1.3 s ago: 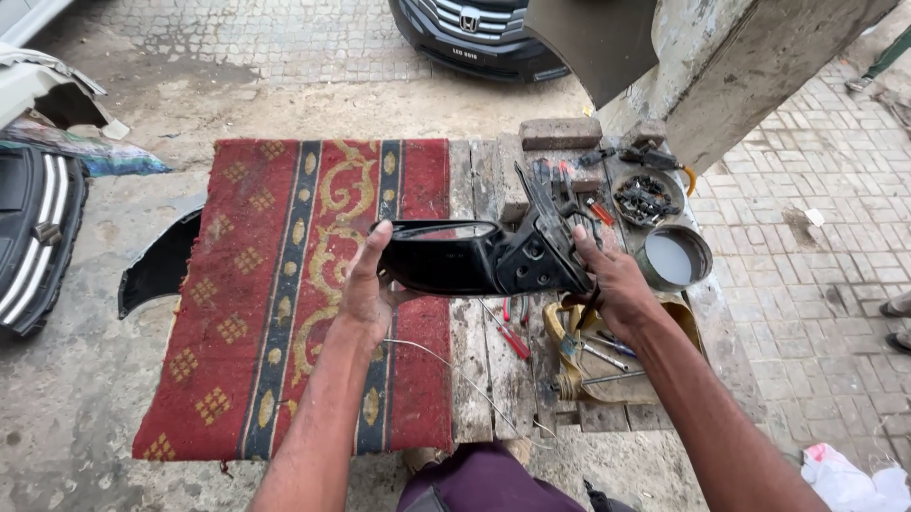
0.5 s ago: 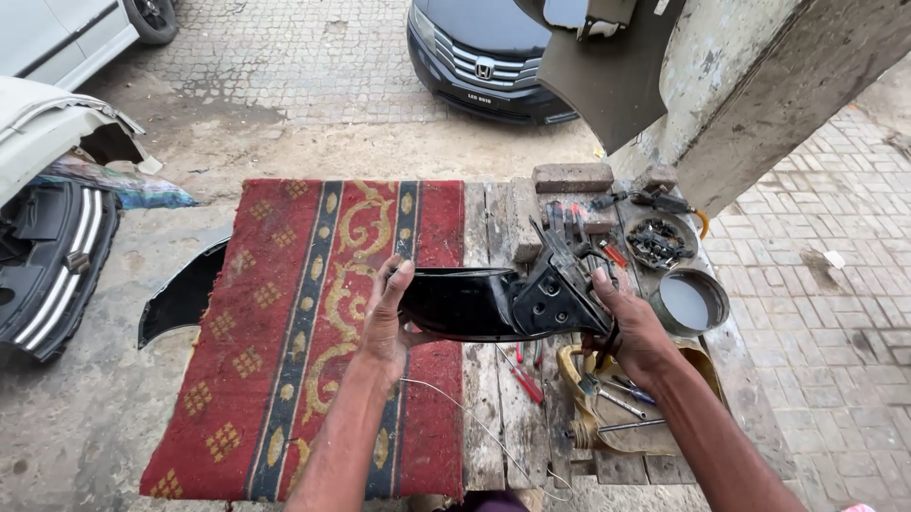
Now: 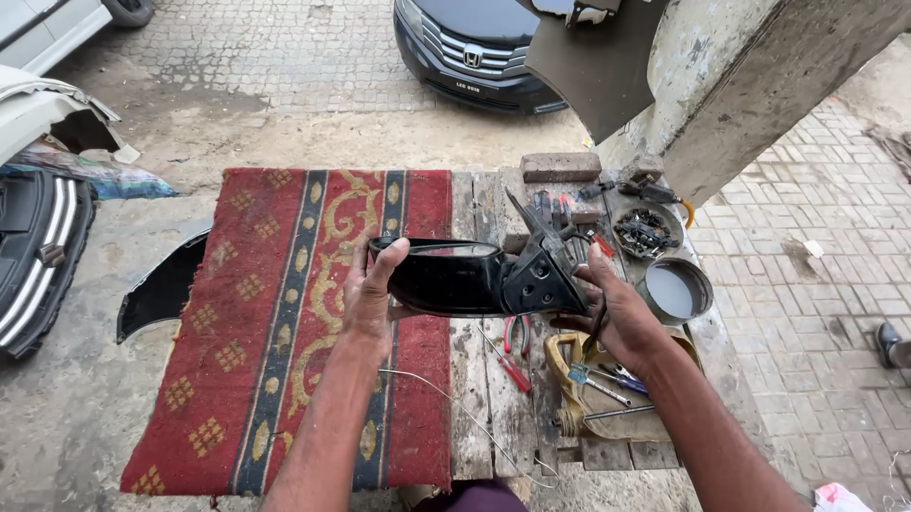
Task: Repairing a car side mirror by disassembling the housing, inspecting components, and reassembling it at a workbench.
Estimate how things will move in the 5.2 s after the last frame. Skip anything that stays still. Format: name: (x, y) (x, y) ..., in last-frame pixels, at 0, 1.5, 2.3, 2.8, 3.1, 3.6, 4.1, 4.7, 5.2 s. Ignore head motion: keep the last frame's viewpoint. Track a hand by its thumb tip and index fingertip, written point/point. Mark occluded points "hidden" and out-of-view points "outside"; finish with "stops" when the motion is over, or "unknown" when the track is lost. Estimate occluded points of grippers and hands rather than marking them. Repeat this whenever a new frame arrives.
black car side mirror: (481, 277) (479, 267) (475, 270) (474, 262) (455, 263) (458, 272) (529, 209) (492, 241) (465, 252)
left hand: (407, 242)/(379, 224) (381, 252)/(415, 220) (397, 269)/(408, 237) (397, 249)/(408, 230) (393, 246)/(393, 235) (429, 228)/(400, 234) (410, 261)/(451, 279) (429, 247)/(421, 246) (391, 244)/(388, 251)
right hand: (596, 245)/(572, 274) (543, 257)/(557, 265) (552, 262)/(568, 259) (545, 260)/(559, 260) (507, 299)/(572, 214) (510, 338)/(520, 284) (487, 271)/(494, 250) (460, 303)/(467, 290) (562, 259)/(553, 248)

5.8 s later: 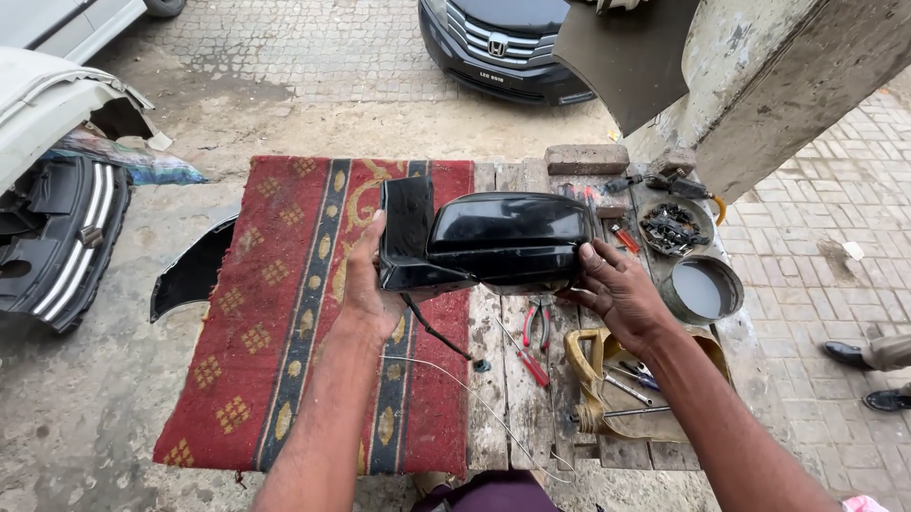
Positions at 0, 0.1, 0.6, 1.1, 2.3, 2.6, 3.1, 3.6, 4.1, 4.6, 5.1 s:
black car side mirror: (487, 239) (487, 240) (494, 245) (508, 249) (451, 248) (451, 236) (441, 238) (437, 237) (445, 241) stops
red-handled screwdriver: (527, 358) (527, 358) (527, 358) (527, 358) (541, 301) (533, 267) (493, 287) (494, 295) (500, 297) (499, 307) (496, 312)
left hand: (386, 206)/(423, 228) (385, 211)/(421, 222) (398, 219)/(421, 236) (422, 247)/(449, 265) (405, 286)/(411, 288) (414, 274)/(420, 278) (410, 272)/(417, 275) (396, 280)/(417, 269) (407, 282)/(427, 277) (416, 287)/(426, 286) (412, 281)/(427, 281)
right hand: (584, 245)/(586, 241) (583, 245)/(578, 241) (595, 244)/(583, 248) (602, 226)/(594, 232) (537, 317)/(545, 307) (536, 293)/(532, 273) (496, 298)/(489, 279) (494, 305)/(489, 290) (499, 305)/(507, 307) (496, 307)/(499, 324) (495, 305)/(490, 330)

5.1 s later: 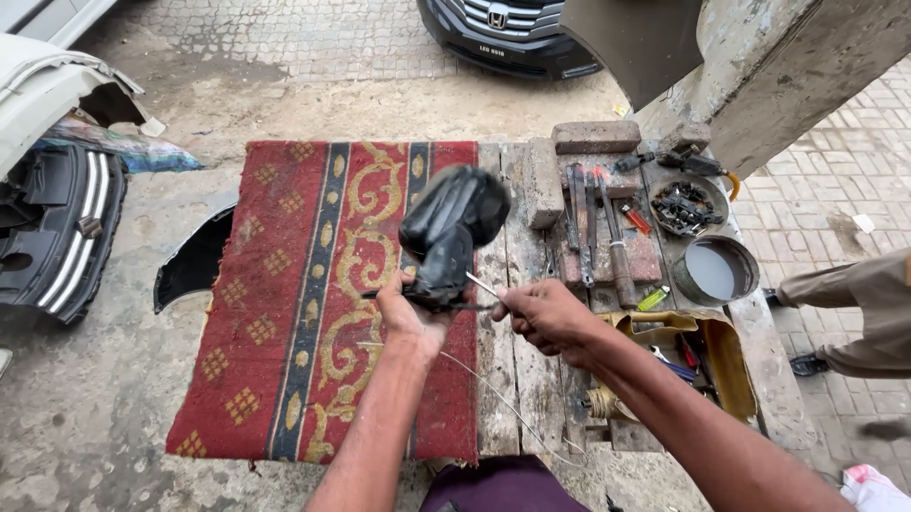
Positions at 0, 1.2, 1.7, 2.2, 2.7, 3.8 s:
black car side mirror: (451, 235) (441, 248) (451, 262) (475, 282) (478, 279) (476, 273)
red-handled screwdriver: (507, 302) (505, 280) (520, 279) (551, 299) (543, 303) (507, 287)
left hand: (418, 270)/(434, 269) (396, 281)/(415, 280) (417, 279)/(434, 282) (443, 298)/(457, 301) (433, 288)/(449, 295) (438, 274)/(437, 286)
right hand: (505, 294)/(500, 320) (512, 280)/(510, 299) (523, 282)/(524, 299) (549, 301)/(551, 317) (533, 319)/(518, 301) (502, 298)/(497, 293)

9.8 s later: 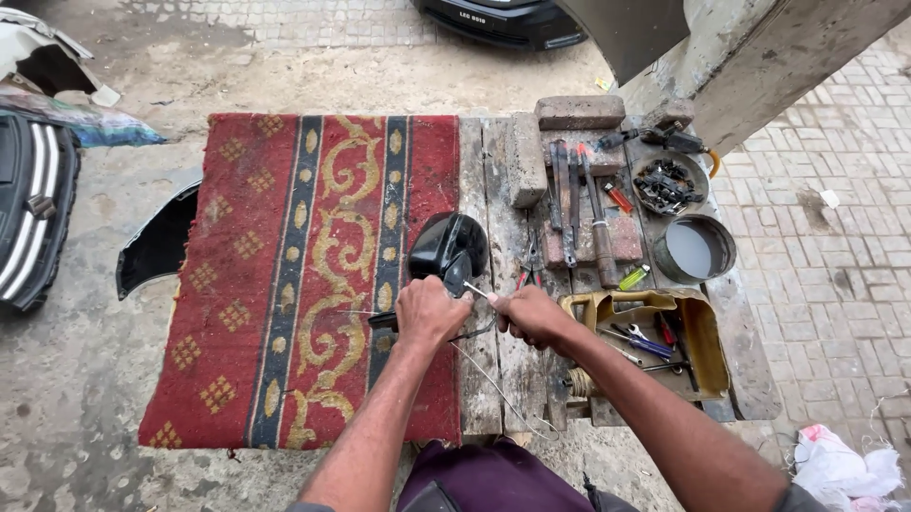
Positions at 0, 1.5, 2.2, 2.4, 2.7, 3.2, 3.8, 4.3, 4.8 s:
right hand: (496, 302)/(503, 328) (493, 297)/(503, 324) (497, 297)/(500, 320) (494, 293)/(502, 308) (493, 290)/(525, 314) (487, 294)/(518, 322) stops

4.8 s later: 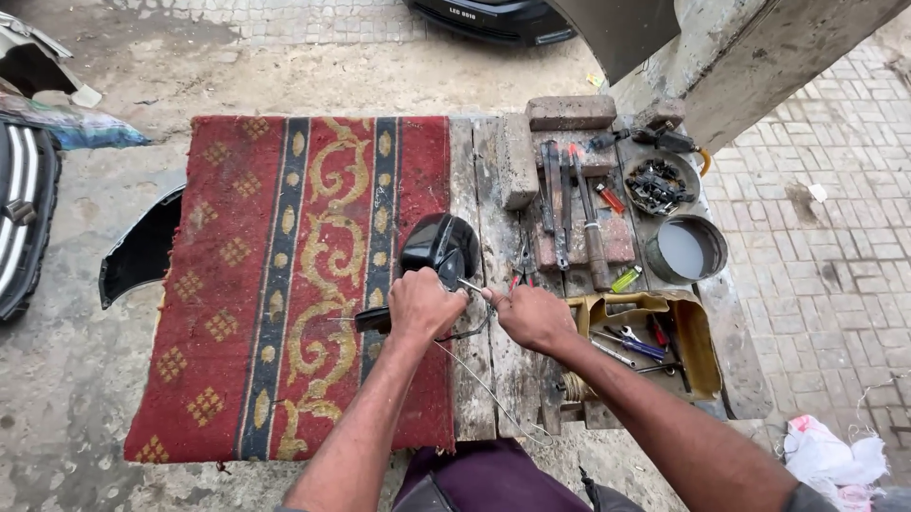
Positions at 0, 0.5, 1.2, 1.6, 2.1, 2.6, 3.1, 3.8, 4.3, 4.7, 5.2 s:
black car side mirror: (436, 259) (436, 258) (437, 261) (435, 262) (436, 262) (435, 260) (435, 259) (437, 259) (435, 263) (424, 275) (428, 276)
red-handled screwdriver: (495, 297) (496, 298) (497, 307) (495, 304) (494, 305) (491, 299) (489, 302) (491, 300) (492, 302) (582, 312) (609, 333)
left hand: (460, 296)/(437, 298) (461, 297)/(438, 299) (462, 303)/(442, 307) (464, 301)/(441, 303) (462, 303)/(440, 304) (459, 297)/(437, 300) (459, 295)/(435, 297) (461, 297)/(438, 299) (461, 300)/(432, 299) (425, 284)/(411, 294) (412, 284)/(406, 294)
right hand: (487, 293)/(512, 327) (494, 294)/(514, 323) (489, 309)/(504, 324) (487, 306)/(501, 332) (488, 302)/(503, 327) (488, 301)/(504, 316) (480, 300)/(498, 320) (481, 301)/(493, 320) (481, 298)/(493, 324) (572, 326)/(572, 326) (604, 347)/(605, 340)

